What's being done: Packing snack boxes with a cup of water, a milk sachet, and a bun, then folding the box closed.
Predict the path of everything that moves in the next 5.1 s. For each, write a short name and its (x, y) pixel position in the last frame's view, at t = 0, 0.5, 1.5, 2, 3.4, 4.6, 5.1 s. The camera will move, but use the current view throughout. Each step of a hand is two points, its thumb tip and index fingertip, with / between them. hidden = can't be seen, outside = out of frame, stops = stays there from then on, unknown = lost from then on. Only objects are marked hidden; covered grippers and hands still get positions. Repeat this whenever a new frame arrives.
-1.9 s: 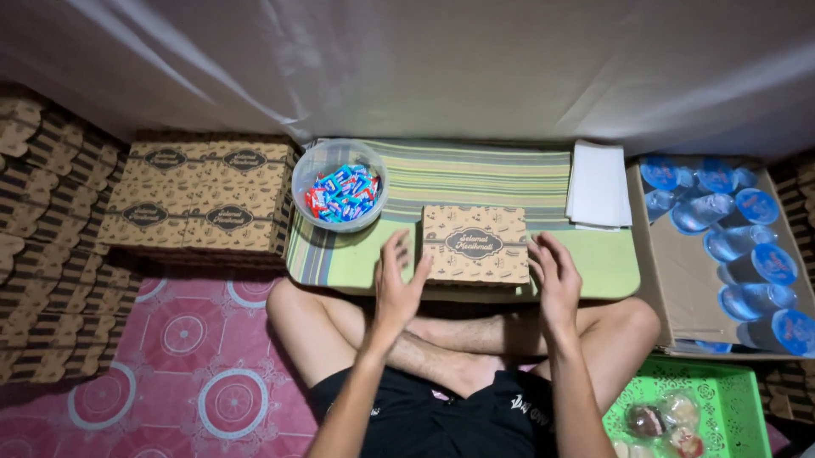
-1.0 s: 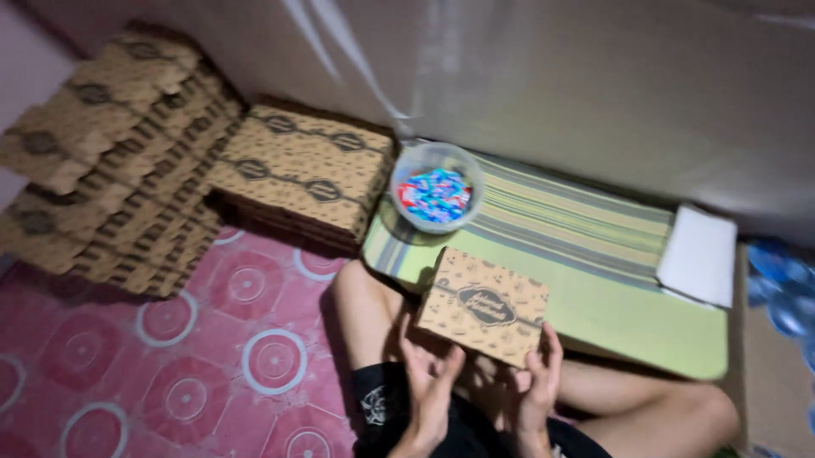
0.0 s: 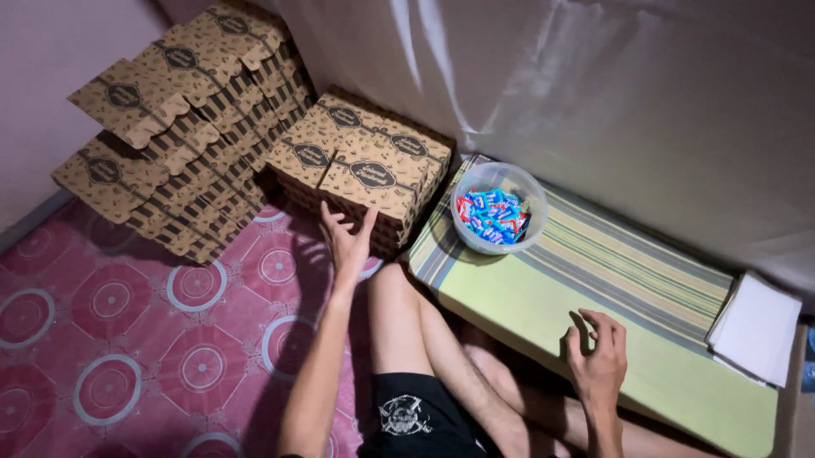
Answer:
brown printed cardboard snack box: (371, 179) (371, 152) (339, 97) (343, 98) (361, 102) stops
left hand: (376, 211)/(320, 204) (405, 201)/(361, 160) (365, 138)/(328, 108) (367, 138)/(330, 112) (596, 339)/(605, 335) stops
right hand: (573, 332)/(583, 312) (572, 332)/(580, 312) (577, 335)/(585, 314) (578, 333)/(583, 313) (617, 355)/(628, 328) outside outside

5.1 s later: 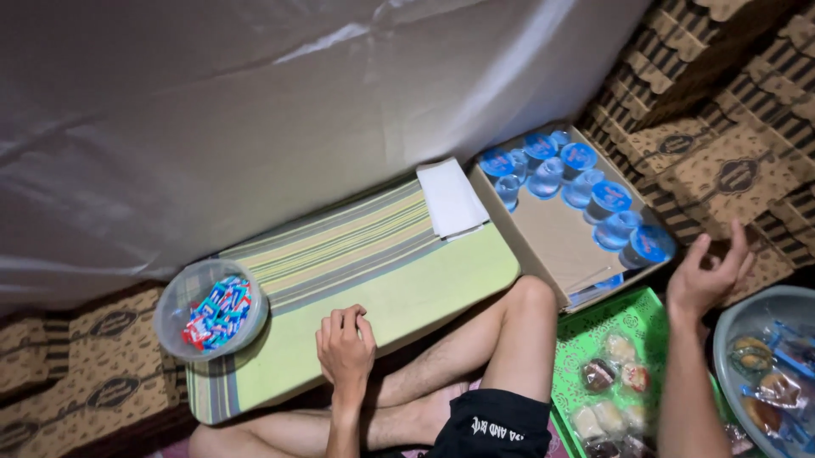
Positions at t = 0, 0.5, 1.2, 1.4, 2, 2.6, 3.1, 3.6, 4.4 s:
brown printed cardboard snack box: (735, 179) (501, 224) (374, 268) (372, 268) (371, 281) (353, 291) (374, 291) (373, 287) (371, 295)
left hand: (357, 319)/(360, 310) (361, 315)/(363, 307) (386, 324)/(340, 298) (387, 328)/(336, 291) (370, 328)/(330, 287) (383, 333)/(338, 332) (399, 359)/(351, 324) (353, 330)/(327, 296) (324, 306)/(297, 286)
right hand: (706, 239)/(736, 219) (514, 285)/(525, 265) (401, 340)/(395, 310) (429, 297)/(438, 267) (422, 304)/(425, 258) (417, 294)/(413, 284) (434, 314)/(424, 271) (425, 293)/(431, 272) (429, 328)/(427, 265)

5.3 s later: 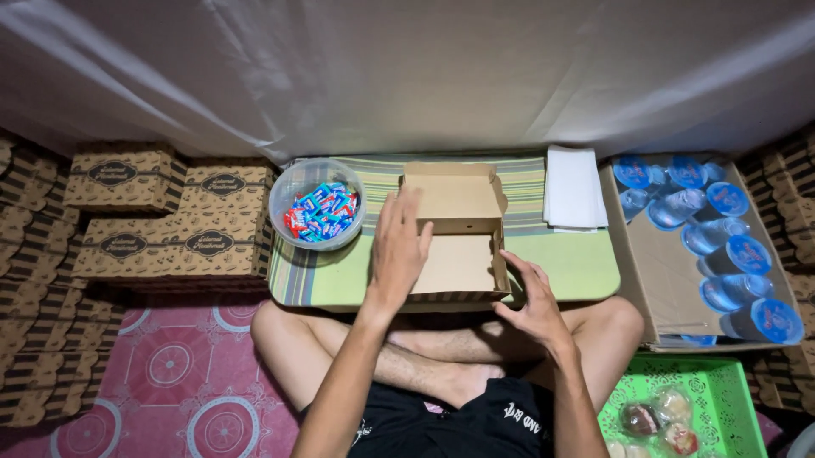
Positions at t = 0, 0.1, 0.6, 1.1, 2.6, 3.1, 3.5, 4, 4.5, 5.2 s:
white paper napkin: (576, 187) (576, 187) (576, 187) (576, 187) (576, 187) (576, 187) (576, 184) (527, 251) (480, 288) (457, 286)
left hand: (430, 224)/(420, 190) (435, 226)/(435, 200) (450, 219)/(461, 215) (433, 226)/(455, 218) (437, 308)/(419, 243) (435, 300)/(409, 238) (428, 298)/(408, 236) (456, 293)/(430, 245) (455, 314)/(465, 271) (426, 268)/(433, 262)
right hand: (498, 309)/(503, 254) (501, 310)/(501, 254) (478, 228)/(468, 207) (473, 219)/(463, 218) (505, 254)/(511, 232) (564, 235)/(568, 208) (566, 227)/(565, 219) (567, 269)/(562, 258) (520, 277)/(510, 279) (516, 283)/(506, 281)

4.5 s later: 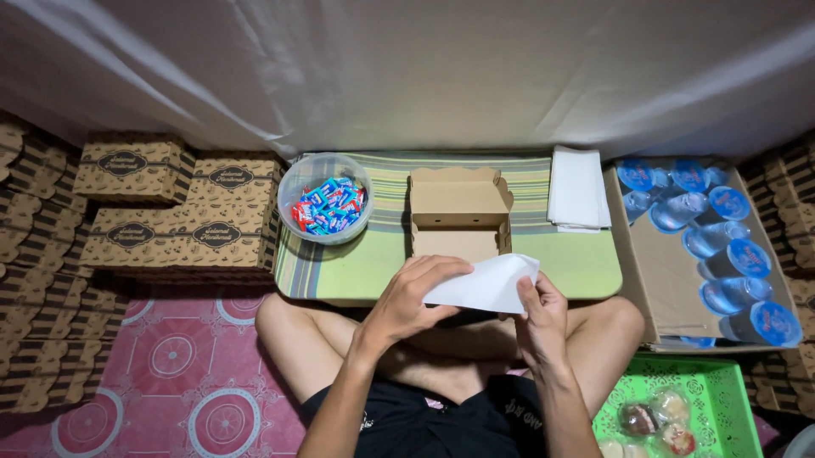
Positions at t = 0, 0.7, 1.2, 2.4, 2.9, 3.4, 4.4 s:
white paper napkin: (486, 285) (463, 283) (464, 278) (462, 249) (464, 248) (458, 247) (456, 253)
left hand: (460, 311)/(471, 268) (432, 265)/(438, 260) (438, 254)/(439, 245) (447, 222)/(450, 215) (448, 226)/(450, 213) (448, 303)/(426, 281) (422, 295)/(419, 287)
right hand: (524, 276)/(514, 278) (520, 283)/(511, 280) (500, 284)/(507, 267) (495, 262)/(501, 254) (477, 282)/(492, 280) (480, 279)/(502, 281) (486, 290)/(493, 288)

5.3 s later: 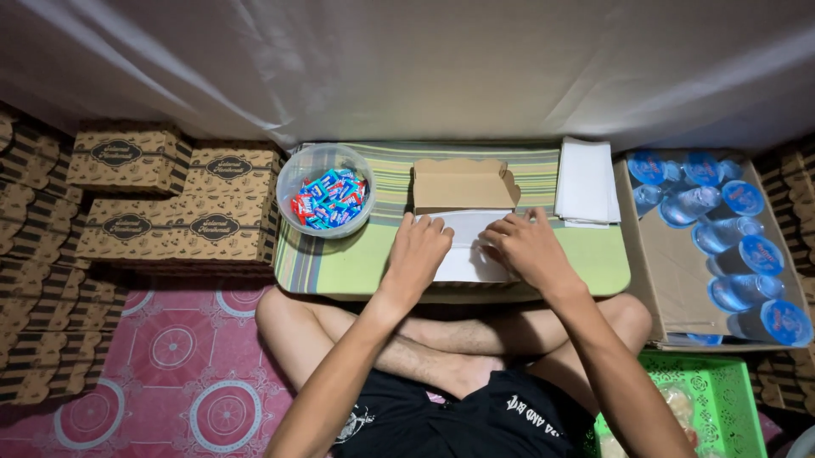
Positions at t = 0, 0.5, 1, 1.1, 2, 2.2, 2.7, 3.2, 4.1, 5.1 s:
clear water cup with blue lid: (646, 197) (646, 197) (646, 197) (646, 197) (646, 197) (646, 197) (646, 197) (646, 197) (668, 229) (512, 270)
left hand: (434, 237)/(441, 238) (427, 241)/(435, 240) (425, 241)/(425, 241) (428, 240)/(426, 240) (433, 284)/(434, 232) (433, 283)/(435, 233) (440, 245)/(443, 235) (403, 243)/(407, 236) (405, 248)/(409, 247) (448, 290)/(438, 263)
right hand: (489, 247)/(488, 240) (491, 251)/(493, 246) (490, 259)/(485, 243) (489, 261)/(479, 238) (498, 275)/(488, 237) (498, 275)/(483, 233) (514, 237)/(508, 223) (592, 223)/(590, 213) (644, 230)/(679, 217) (523, 285)/(533, 253)

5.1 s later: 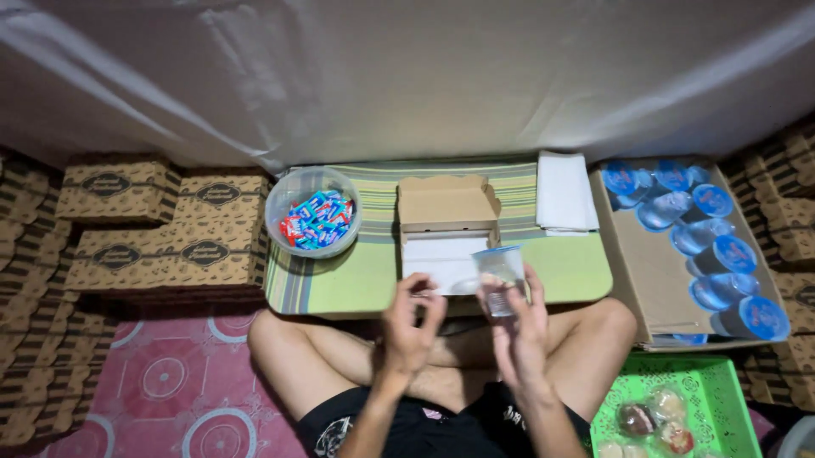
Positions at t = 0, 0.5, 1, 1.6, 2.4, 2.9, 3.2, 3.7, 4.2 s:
clear water cup with blue lid: (500, 280) (463, 292) (443, 284) (466, 293) (467, 294) (457, 299) (473, 298) (467, 301) (468, 309)
left hand: (440, 302)/(430, 276) (450, 304)/(448, 280) (436, 303)/(421, 267) (453, 307)/(441, 270) (461, 327)/(444, 277) (462, 317)/(439, 276) (468, 323)/(452, 284) (462, 322)/(446, 285) (454, 289)/(441, 254)
right hand: (512, 293)/(521, 263) (449, 327)/(478, 288) (441, 331)/(465, 284) (471, 324)/(466, 287) (474, 334)/(504, 279) (478, 316)/(489, 275) (491, 308)/(481, 296) (487, 312)/(487, 270) (490, 289)/(484, 264)

